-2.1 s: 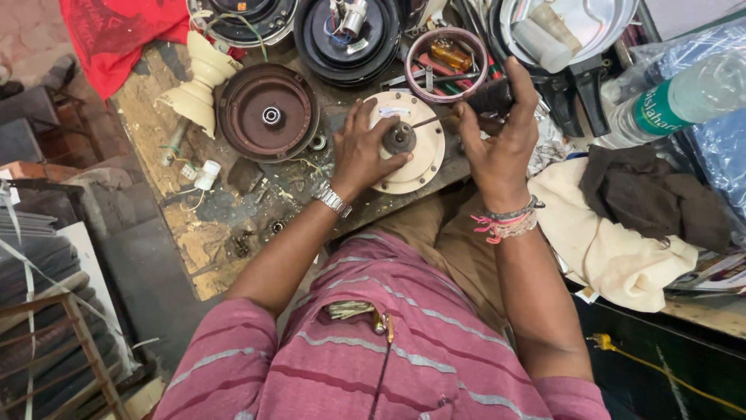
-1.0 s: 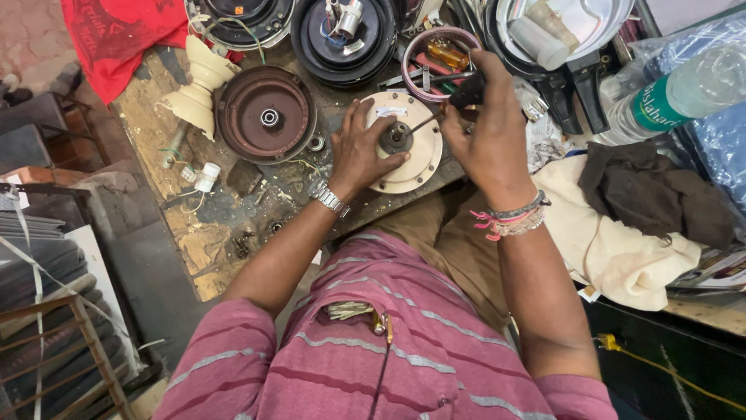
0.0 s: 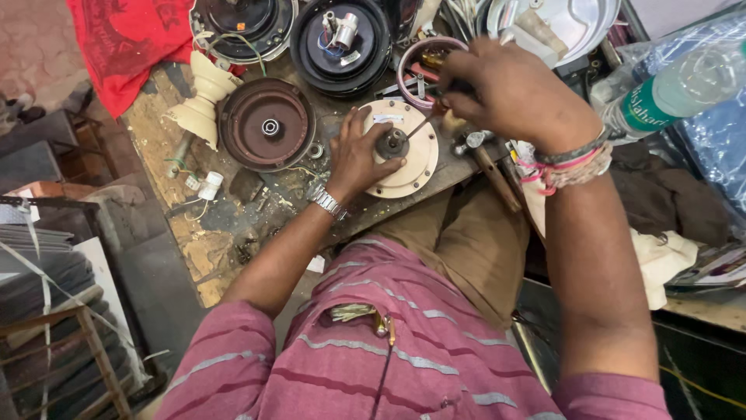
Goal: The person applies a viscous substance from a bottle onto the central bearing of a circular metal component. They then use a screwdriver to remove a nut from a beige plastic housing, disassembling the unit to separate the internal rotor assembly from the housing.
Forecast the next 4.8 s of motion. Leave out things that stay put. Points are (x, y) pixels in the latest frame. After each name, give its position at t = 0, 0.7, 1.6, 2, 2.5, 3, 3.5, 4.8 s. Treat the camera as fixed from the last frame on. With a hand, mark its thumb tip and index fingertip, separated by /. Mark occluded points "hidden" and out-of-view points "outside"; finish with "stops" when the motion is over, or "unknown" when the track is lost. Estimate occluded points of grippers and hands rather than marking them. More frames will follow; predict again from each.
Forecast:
left hand: (400, 167)/(389, 128) (399, 167)/(385, 125) (407, 161)/(396, 117) (413, 155)/(404, 116) stops
right hand: (447, 105)/(449, 83) (448, 84)/(466, 43) (450, 96)/(481, 48) (446, 95)/(474, 52) (438, 96)/(463, 49) (435, 95)/(458, 48) (443, 112)/(433, 85) (444, 101)/(465, 47)

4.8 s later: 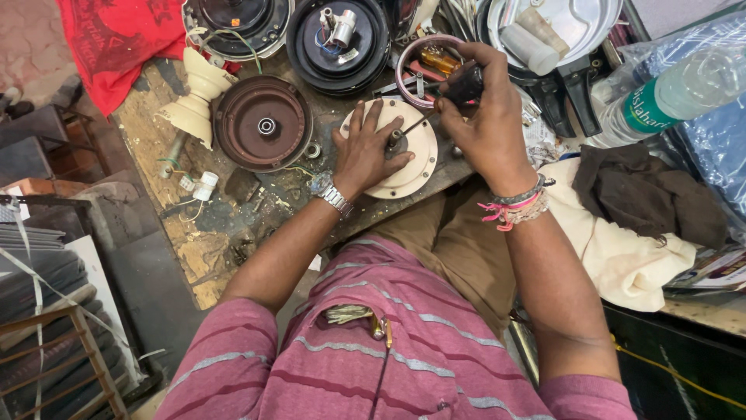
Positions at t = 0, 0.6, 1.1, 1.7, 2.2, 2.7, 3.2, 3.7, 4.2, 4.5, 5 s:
black-handled screwdriver: (442, 102) (436, 103) (424, 103) (425, 89) (420, 94) (421, 96) (421, 92) (417, 96) (450, 104) stops
left hand: (410, 160)/(400, 121) (410, 161)/(401, 121) (410, 161)/(401, 123) (409, 161)/(401, 122) (408, 162)/(398, 123) (408, 160)/(386, 116) (408, 161)/(386, 117) (409, 160)/(387, 117) (394, 179)/(376, 121) (412, 166)/(387, 110) (414, 165)/(384, 110)
right hand: (441, 102)/(463, 49) (436, 103)/(452, 53) (429, 102)/(431, 62) (414, 74)/(435, 25) (423, 68)/(428, 31) (424, 66)/(432, 42) (432, 61)/(437, 28) (415, 81)/(427, 30) (449, 96)/(498, 47) (441, 101)/(494, 53) (428, 103)/(495, 57)

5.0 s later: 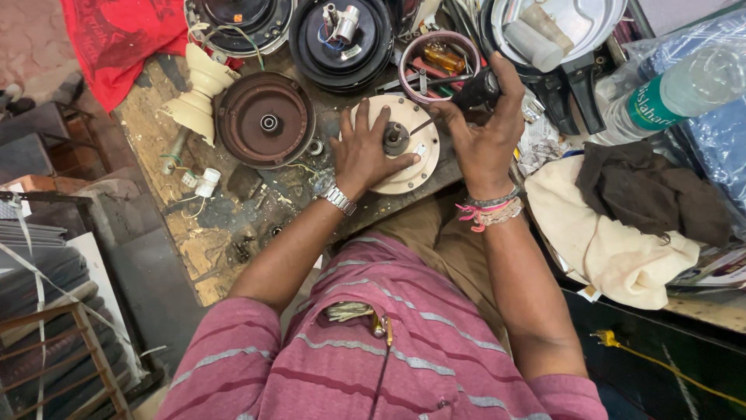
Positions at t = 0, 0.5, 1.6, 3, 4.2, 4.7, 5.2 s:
left hand: (415, 164)/(386, 109) (416, 165)/(386, 110) (417, 165)/(388, 109) (414, 167)/(389, 110) (402, 150)/(390, 112) (407, 169)/(391, 115) (407, 168)/(390, 109)
right hand: (430, 102)/(498, 56) (429, 102)/(496, 56) (426, 106)/(470, 55) (468, 95)/(510, 57) (469, 89)/(510, 52) (456, 97)/(494, 63) (460, 106)/(501, 70)

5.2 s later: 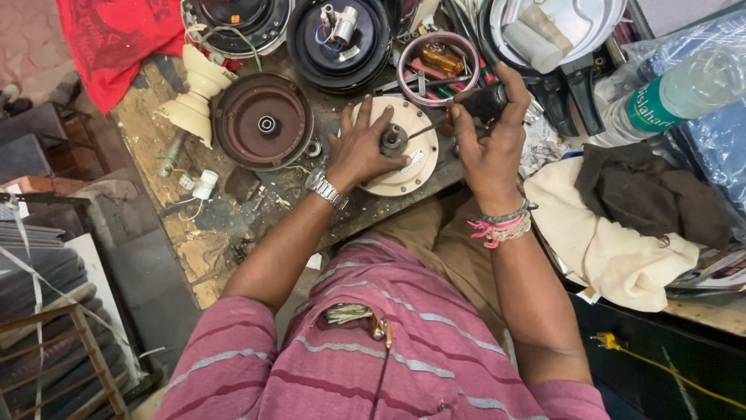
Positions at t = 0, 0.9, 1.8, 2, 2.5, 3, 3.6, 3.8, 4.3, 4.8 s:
black-handled screwdriver: (458, 113) (438, 116) (438, 105) (437, 104) (436, 108) (430, 110) (439, 109) (437, 103) (447, 115) (441, 120)
right hand: (460, 107)/(501, 70) (471, 81)/(460, 80) (445, 91)/(440, 60) (438, 97)/(446, 51) (438, 89)/(453, 66) (440, 109)/(436, 72) (440, 91)/(457, 56) (442, 101)/(444, 45) (450, 106)/(480, 51) (440, 120)/(460, 66)

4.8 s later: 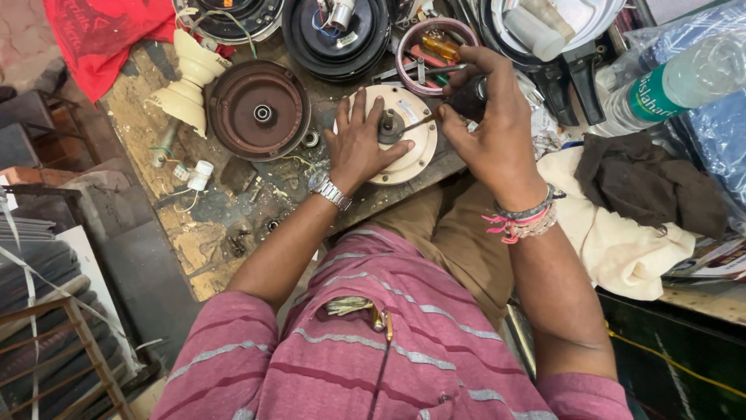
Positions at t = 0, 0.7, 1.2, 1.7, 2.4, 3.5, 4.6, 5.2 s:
black-handled screwdriver: (445, 110) (429, 108) (430, 114) (424, 119) (435, 110) (559, 121) (489, 107) (489, 107)
left hand: (410, 150)/(378, 99) (411, 150)/(380, 99) (411, 156)/(384, 104) (413, 156)/(386, 103) (407, 164)/(379, 106) (396, 162)/(387, 125) (370, 144)/(368, 122) (373, 135)/(371, 126)
right hand: (444, 110)/(466, 54) (420, 116)/(426, 64) (429, 111)/(446, 70) (419, 99)/(434, 72) (432, 109)/(430, 52) (568, 135)/(596, 127) (392, 143)/(405, 132) (396, 135)/(406, 134)

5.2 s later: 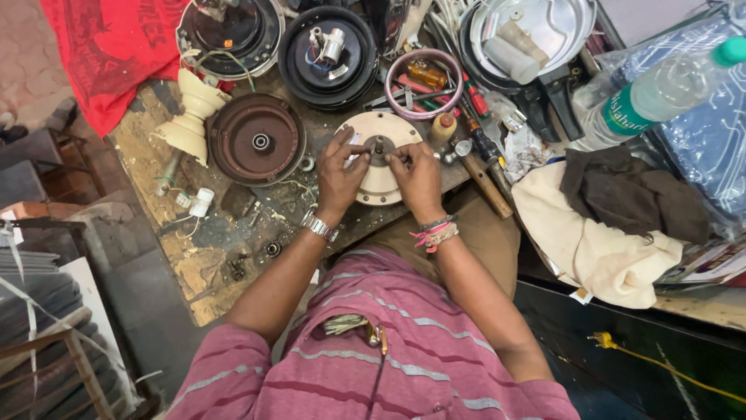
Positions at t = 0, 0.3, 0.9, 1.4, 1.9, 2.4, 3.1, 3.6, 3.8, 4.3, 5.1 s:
right hand: (388, 158)/(398, 156) (390, 157)/(398, 156) (383, 159)/(393, 157) (386, 161)/(397, 157) (388, 164)/(392, 154) (388, 163)/(393, 153) (388, 167)/(391, 155) (409, 144)/(407, 135) (400, 133)/(400, 129) (380, 141)/(383, 135) (389, 149)/(381, 137)

